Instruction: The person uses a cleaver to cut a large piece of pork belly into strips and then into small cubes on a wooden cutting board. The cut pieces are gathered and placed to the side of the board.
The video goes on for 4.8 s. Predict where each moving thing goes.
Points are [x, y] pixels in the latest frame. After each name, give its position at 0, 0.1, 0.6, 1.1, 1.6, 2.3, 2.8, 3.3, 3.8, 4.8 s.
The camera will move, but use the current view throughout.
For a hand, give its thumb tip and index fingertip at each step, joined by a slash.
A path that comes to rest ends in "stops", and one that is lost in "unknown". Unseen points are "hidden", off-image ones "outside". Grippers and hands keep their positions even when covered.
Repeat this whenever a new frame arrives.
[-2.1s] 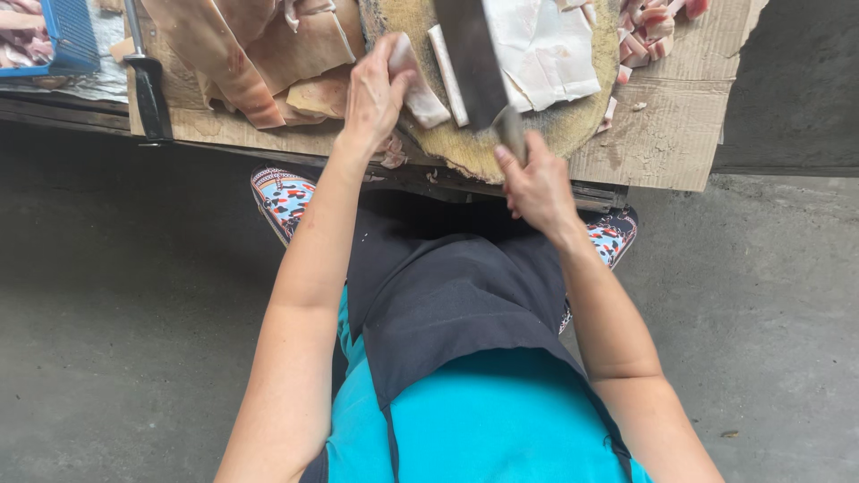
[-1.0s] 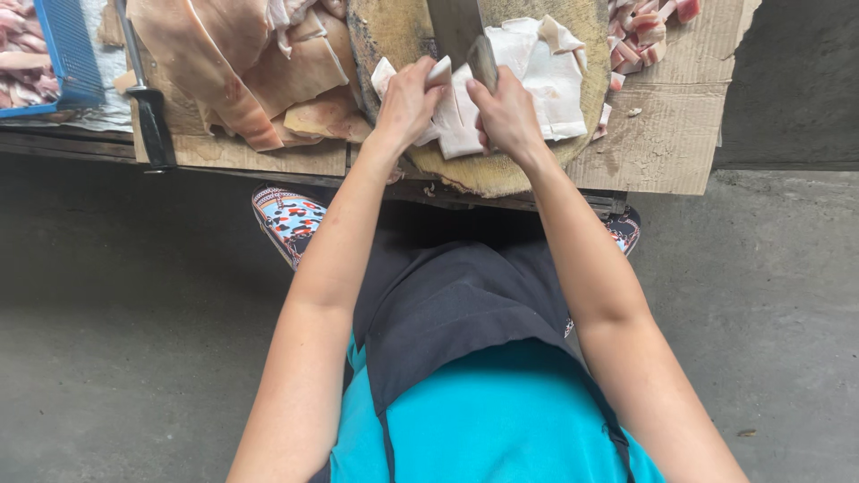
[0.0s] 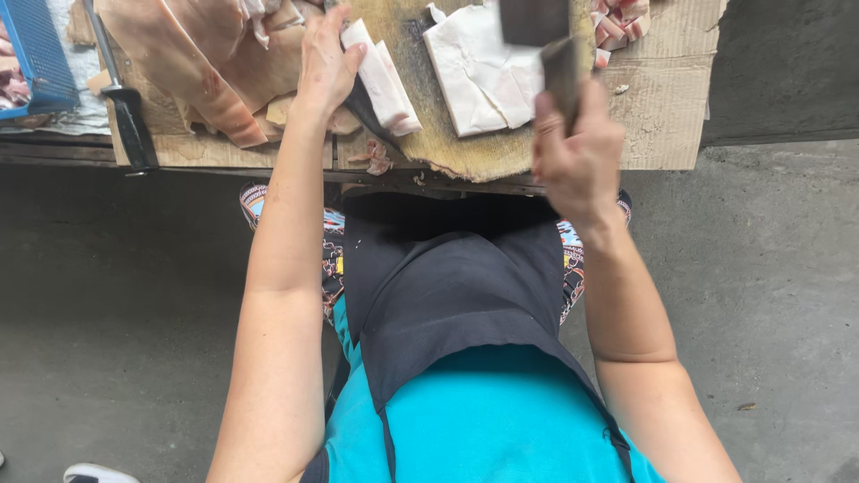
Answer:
steel cleaver: [540, 24] [650, 26] [465, 52] [511, 35] [473, 71] [496, 45] [489, 14] [580, 55] [496, 83] [498, 55]
white pork belly slab: [486, 72] [486, 72] [518, 74] [501, 81] [527, 66] [527, 66] [530, 87] [512, 85] [541, 78] [516, 101]
white pork strip: hidden hidden hidden [454, 60] [475, 90] [460, 50] stops
white pork strip: hidden hidden hidden hidden hidden hidden hidden [483, 75] [492, 114] [416, 24]
left hand: [362, 42]/outside [358, 34]/outside [448, 69]/[428, 51] [434, 57]/[431, 56] [440, 89]/[434, 76] [437, 50]/[432, 11] [471, 73]/[453, 46] [457, 61]/[461, 42] [462, 104]/[468, 84] [471, 62]/[457, 27]
right hand: [544, 99]/[548, 99] [585, 81]/[588, 83] [480, 132]/[501, 125] [517, 102]/[527, 103] [491, 158]/[511, 152] [501, 106]/[522, 103] [487, 68]/[509, 66] [573, 128]/[575, 129] [509, 165]/[527, 167] [502, 138]/[524, 137]

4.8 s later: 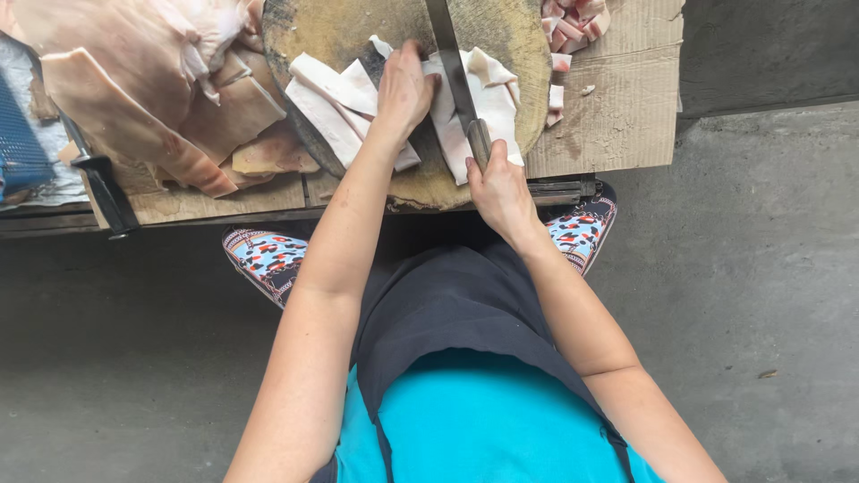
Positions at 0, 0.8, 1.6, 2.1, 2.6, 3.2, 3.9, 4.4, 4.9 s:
steel cleaver: [454, 70] [457, 34] [462, 7] [550, 75] [457, 90] [509, 52] [466, 18] [521, 41] [475, 75]
white pork belly slab: [486, 107] [457, 74] [466, 91] [468, 79] [475, 81] [475, 81] [466, 103] [476, 76] [484, 66]
white pork strip: hidden hidden hidden [437, 106] [369, 110] [349, 98] stops
white pork strip: hidden hidden hidden hidden hidden hidden hidden [452, 65] [454, 91]
left hand: [434, 73]/[414, 40] [443, 67]/[423, 58] [440, 75]/[430, 62] [420, 88]/[431, 68] [364, 107]/[362, 84] [382, 46]/[362, 11] [458, 77]/[446, 38] [440, 47]/[440, 33] [439, 69]/[433, 61]
right hand: [470, 154]/[494, 149] [457, 80]/[480, 75] [465, 34]/[485, 35] [516, 160]/[533, 150] [474, 181]/[496, 172] [501, 110]/[519, 99] [467, 73]/[491, 57] [522, 100]/[531, 104] [495, 175]/[515, 171]

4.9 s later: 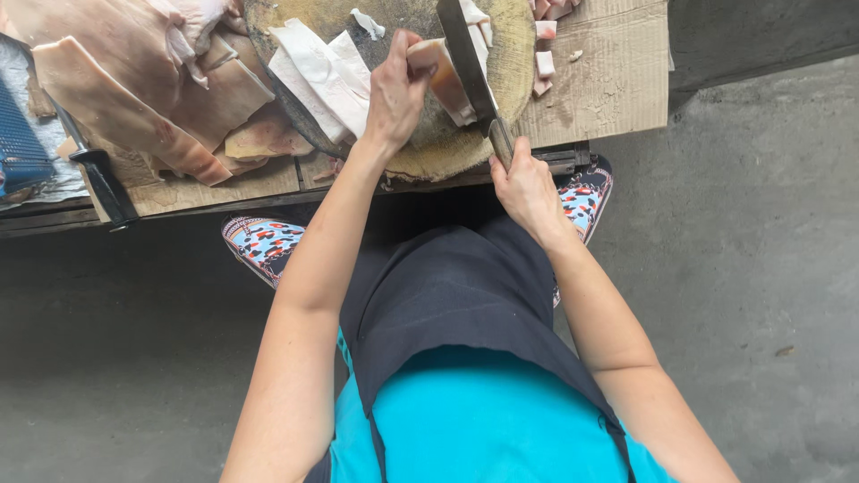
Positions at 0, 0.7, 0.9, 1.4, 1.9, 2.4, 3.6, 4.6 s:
steel cleaver: [467, 64] [375, 104] [370, 84] [434, 70] [533, 56] [550, 58] [413, 74] [563, 64]
white pork belly slab: [478, 43] [478, 43] [478, 43] [478, 43] [475, 72] [465, 97] [470, 85] [478, 77]
white pork strip: [307, 98] [288, 93] [280, 67] [281, 80] stops
white pork strip: hidden [306, 90] [299, 68] [310, 87] [310, 87] [310, 87] hidden hidden
white pork strip: [352, 64] [337, 85] [336, 81] [340, 88] stops
white pork strip: [325, 81] [299, 80] [293, 62] [306, 75] stops
white pork strip: [319, 70] [304, 79] [302, 60] [308, 70] stops
white pork strip: [446, 81] [319, 72] [321, 63] [329, 66] stops
left hand: [431, 60]/[424, 52] [374, 110]/[313, 78] [343, 77]/[301, 43] [393, 60]/[381, 19] [464, 31]/[471, 7] [429, 97]/[430, 99] [410, 102]/[402, 89] [414, 39]/[389, 20]
right hand: [491, 164]/[512, 159] [395, 197]/[418, 188] [402, 172]/[422, 168] [455, 158]/[476, 152] [526, 151]/[544, 154] [538, 140]/[547, 150] [450, 159]/[473, 152] [535, 154]/[550, 157]

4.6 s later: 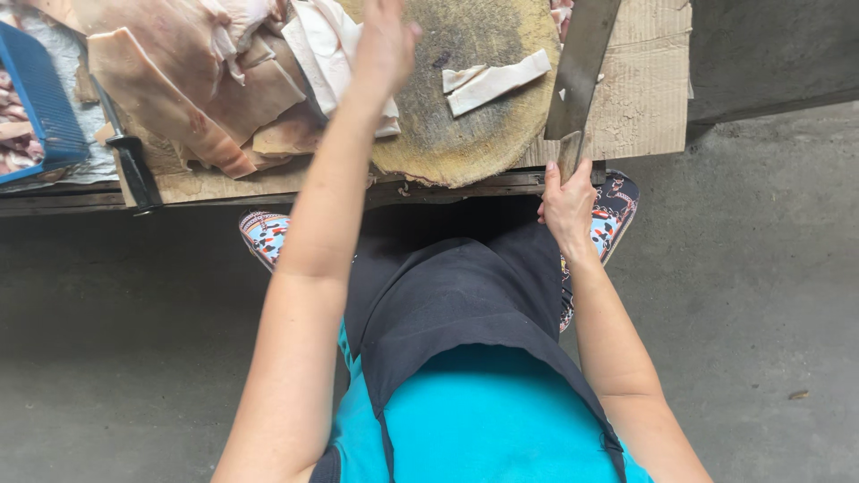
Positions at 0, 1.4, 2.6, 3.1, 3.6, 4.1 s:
steel cleaver: [581, 74] [535, 68] [521, 69] [502, 74] [451, 87] [547, 77]
white pork belly slab: [495, 83] [455, 121] [452, 123] [451, 124] hidden hidden
bunch of pork cubes: hidden [475, 95] [475, 95] [475, 95] [475, 95] [489, 85]
left hand: [434, 43]/[411, 24] [427, 130]/[419, 118] [436, 127]/[429, 120] [426, 121]/[425, 117] [445, 132]/[438, 109] [501, 102]/[456, 50]
right hand: [549, 161]/[564, 165] [529, 149]/[543, 147] [508, 149]/[523, 148] [509, 157]/[526, 152] [484, 176]/[498, 175] [539, 153]/[556, 156]

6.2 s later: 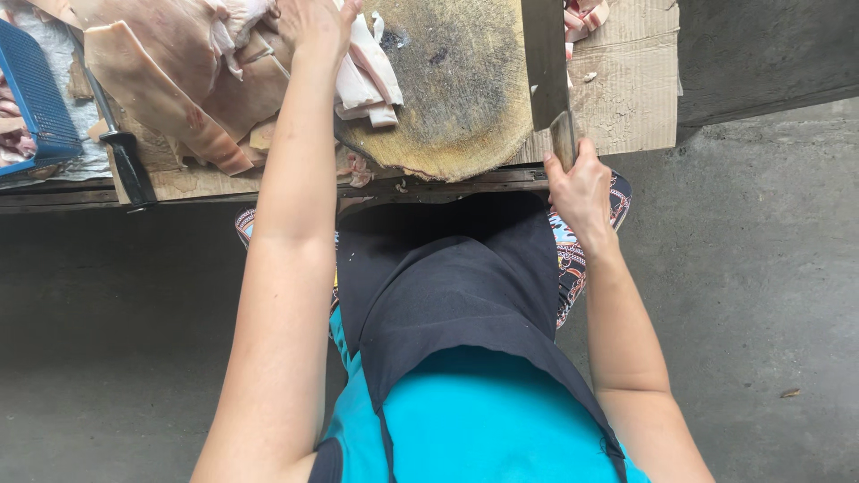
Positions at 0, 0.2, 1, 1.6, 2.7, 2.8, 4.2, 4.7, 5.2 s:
steel cleaver: [548, 67] [539, 75] [559, 76] [535, 74] [562, 87] [560, 88] [525, 75] [502, 75] [488, 82]
white pork strip: hidden [379, 60] [465, 125] [465, 93] [466, 123] [459, 123] [451, 129] stops
right hand: [550, 154]/[572, 146] [536, 164]/[557, 162] [554, 145]/[571, 138] [534, 132]/[551, 128] [552, 155]/[569, 155] [554, 153]/[566, 154] [534, 148]/[550, 146] [524, 161]/[538, 164] [513, 168]/[526, 170]

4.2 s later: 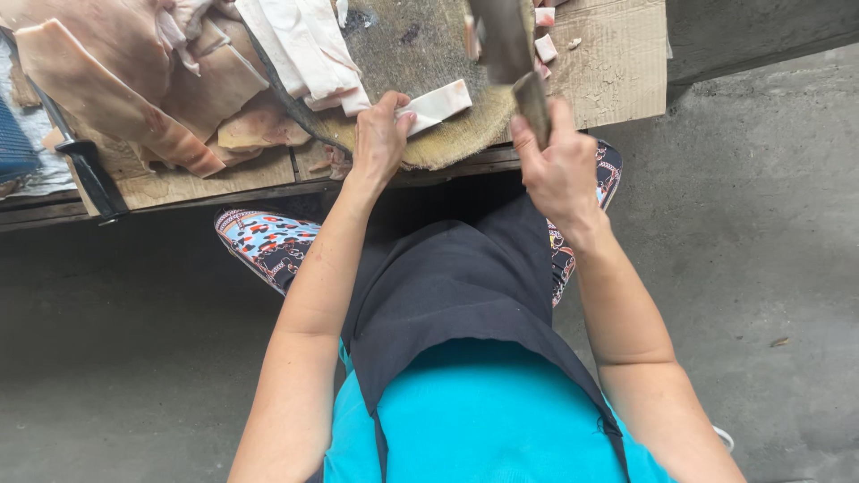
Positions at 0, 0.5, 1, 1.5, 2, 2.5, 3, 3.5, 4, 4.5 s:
steel cleaver: [505, 43] [481, 44] [466, 53] [440, 58] [428, 72] [535, 32] [547, 32] [551, 28] [552, 19] [552, 19]
bunch of pork cubes: hidden hidden [473, 40] [473, 40] [473, 40] [473, 40] [497, 17] [484, 71] [464, 56] hidden
left hand: [411, 112]/[404, 97] [421, 112]/[413, 100] [425, 105]/[420, 92] [426, 104]/[419, 96] [426, 108]/[421, 94] [443, 99]/[435, 55] [510, 63]/[500, 19] [474, 109]/[471, 73] [455, 56]/[451, 49] outside
right hand: [519, 123]/[536, 120] [509, 137]/[525, 139] [499, 145]/[513, 147] [475, 145]/[494, 139] [464, 165]/[486, 156] [532, 89]/[535, 100] [539, 113]/[554, 121] stops

